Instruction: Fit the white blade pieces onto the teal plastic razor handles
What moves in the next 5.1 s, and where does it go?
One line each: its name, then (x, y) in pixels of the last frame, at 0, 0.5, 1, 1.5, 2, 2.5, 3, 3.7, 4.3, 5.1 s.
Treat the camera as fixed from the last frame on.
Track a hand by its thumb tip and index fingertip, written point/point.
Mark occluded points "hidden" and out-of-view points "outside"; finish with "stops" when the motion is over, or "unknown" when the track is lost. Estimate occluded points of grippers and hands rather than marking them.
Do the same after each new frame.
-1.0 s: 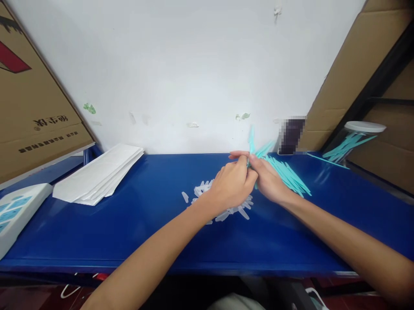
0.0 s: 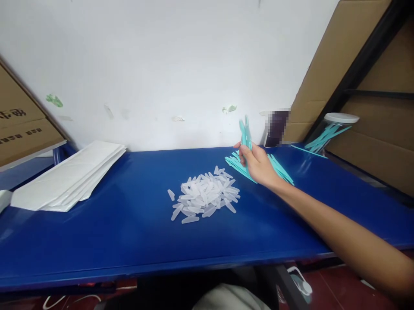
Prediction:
bunch of teal razor handles: (246, 140) (223, 158) (213, 171) (213, 172) (213, 173) (210, 173) (213, 175) (211, 175) (212, 177) (221, 161)
right hand: (240, 144)/(236, 150) (230, 162)/(221, 171) (216, 172)/(223, 185) (217, 172)/(225, 189) (219, 175)/(206, 168) (215, 179)/(206, 175) (216, 179)/(206, 170) (215, 180)/(207, 174) (215, 181)/(217, 182) (229, 159)/(237, 171)

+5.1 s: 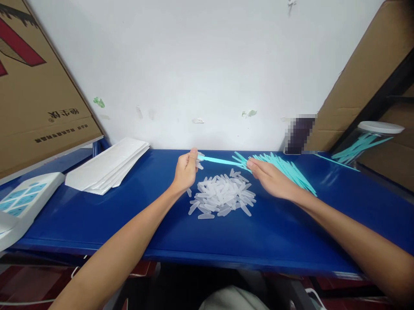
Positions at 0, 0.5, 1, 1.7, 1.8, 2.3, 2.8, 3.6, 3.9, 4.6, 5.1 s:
bunch of teal razor handles: (240, 163) (246, 171) (277, 160) hidden hidden hidden hidden hidden hidden hidden hidden
handful of translucent white blade caps: (199, 161) (192, 158) (212, 179) hidden hidden hidden hidden hidden hidden hidden hidden
pile of translucent white blade caps: (222, 194) (222, 194) (222, 194) (222, 194) (222, 194) (222, 194) (217, 189) (212, 188) (206, 184) (201, 180) (206, 179)
left hand: (195, 146)/(199, 162) (188, 144)/(192, 162) (214, 176)/(204, 187) (199, 162)/(202, 164) (192, 159)/(196, 164) (240, 227)/(235, 179) (220, 191)/(217, 168) (200, 156)/(200, 161) (260, 215)/(261, 186) (228, 183)/(233, 182) (211, 178)/(218, 179)
right hand: (249, 161)/(256, 174) (245, 172)/(253, 183) (279, 162)/(283, 167) (266, 152)/(271, 159) (258, 157)/(265, 164) (234, 180)/(229, 170) (215, 179)/(215, 170) (275, 149)/(279, 155) (265, 154)/(272, 158) (254, 174)/(260, 177) (258, 170)/(261, 175)

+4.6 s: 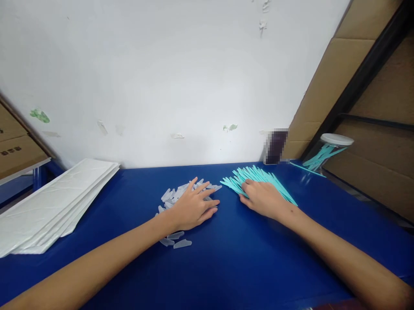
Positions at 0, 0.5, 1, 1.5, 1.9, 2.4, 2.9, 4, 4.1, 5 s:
pile of translucent white blade caps: (186, 205) (192, 208) (190, 205) (190, 204) (192, 204) (190, 199) (185, 196) (176, 200) stops
teal plastic razor handle: hidden hidden (225, 223) (224, 230) (230, 233) (234, 235) (229, 233) (214, 234) (212, 235) (220, 246)
teal plastic razor handle: hidden hidden (226, 221) (227, 225) (232, 229) (236, 231) (232, 229) (219, 229) (218, 229) (222, 237)
left hand: (216, 210)/(221, 205) (197, 210)/(205, 208) (185, 211)/(187, 211) (198, 239)/(207, 222) (199, 232)/(212, 213) (216, 221)/(229, 214) (203, 203)/(214, 196) (195, 195)/(199, 193) (194, 194)/(197, 191) (203, 247)/(203, 243)
right hand: (241, 194)/(247, 196) (245, 190)/(249, 195) (239, 225)/(244, 227) (233, 234)/(242, 230) (240, 239)/(249, 234) (246, 251)/(245, 232) (232, 238)/(242, 233) (220, 238)/(225, 232) (216, 230)/(220, 225) (227, 213)/(231, 217)

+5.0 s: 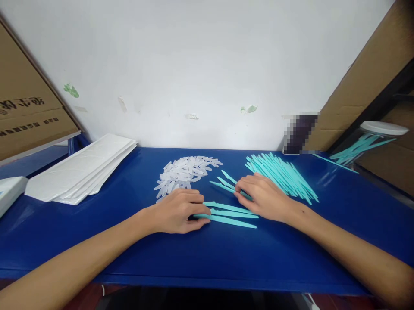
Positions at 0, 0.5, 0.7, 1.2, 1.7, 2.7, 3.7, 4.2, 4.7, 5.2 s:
teal plastic razor handle: (230, 190) (227, 199) (226, 199) (232, 203) (230, 201) (232, 209) stops
teal plastic razor handle: (230, 185) (230, 185) (230, 185) (232, 188) (233, 205) stops
teal plastic razor handle: hidden hidden hidden hidden hidden hidden hidden (254, 176) (234, 188) (230, 195)
left hand: (209, 219)/(210, 216) (205, 206)/(198, 212) (201, 200)/(190, 210) (207, 222)/(220, 210) (208, 222)/(219, 212) (208, 220)/(220, 197) (208, 217)/(218, 193) (207, 213)/(217, 191) (207, 209)/(216, 187) (208, 209)/(216, 188)
right hand: (236, 193)/(240, 198) (235, 202)/(234, 207) (234, 205)/(231, 209) (238, 191)/(237, 192) (230, 204)/(227, 198) (232, 201)/(227, 199) (257, 172)/(261, 172) (258, 178)/(261, 180) (239, 187)/(241, 191) (234, 190)/(230, 189)

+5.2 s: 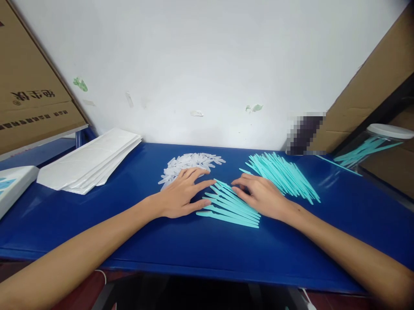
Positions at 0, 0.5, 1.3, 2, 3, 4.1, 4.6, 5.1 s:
teal plastic razor handle: (246, 172) (251, 175) (234, 185) (248, 176) (244, 178) (230, 188) (238, 180) (238, 182)
translucent white blade cap: hidden hidden hidden hidden (201, 180) (216, 186) (223, 176) (224, 177)
right hand: (236, 187)/(232, 186) (255, 177)/(261, 175) (237, 186)/(242, 190) (251, 178)/(254, 183) (246, 181)/(242, 179) (233, 191)/(229, 191) (242, 178)/(239, 176) (244, 192)/(246, 197)

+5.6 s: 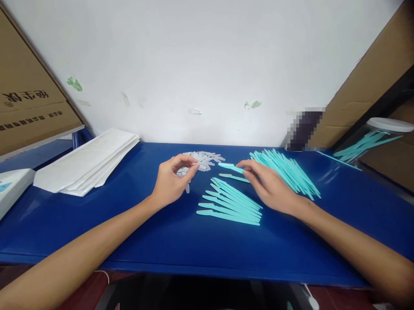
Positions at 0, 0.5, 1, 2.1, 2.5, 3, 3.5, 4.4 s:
teal plastic razor handle: (239, 170) (232, 176) (232, 177) (240, 179) (238, 178) (241, 186) (243, 182) (233, 183)
translucent white blade cap: (200, 164) (211, 174) (213, 175) (225, 176) (225, 175) hidden hidden hidden
left hand: (199, 167)/(197, 164) (206, 176)/(205, 175) (207, 178)/(207, 177) (193, 182)/(197, 179) (196, 184)/(205, 183) (199, 184)/(206, 185) (201, 186)/(206, 188) (208, 184)/(210, 182)
right hand: (246, 174)/(237, 169) (239, 182)/(228, 175) (240, 182)/(229, 176) (243, 179)/(241, 180) (240, 189)/(244, 191) (246, 192)/(247, 195) (247, 182)/(249, 184) (236, 186)/(231, 186)

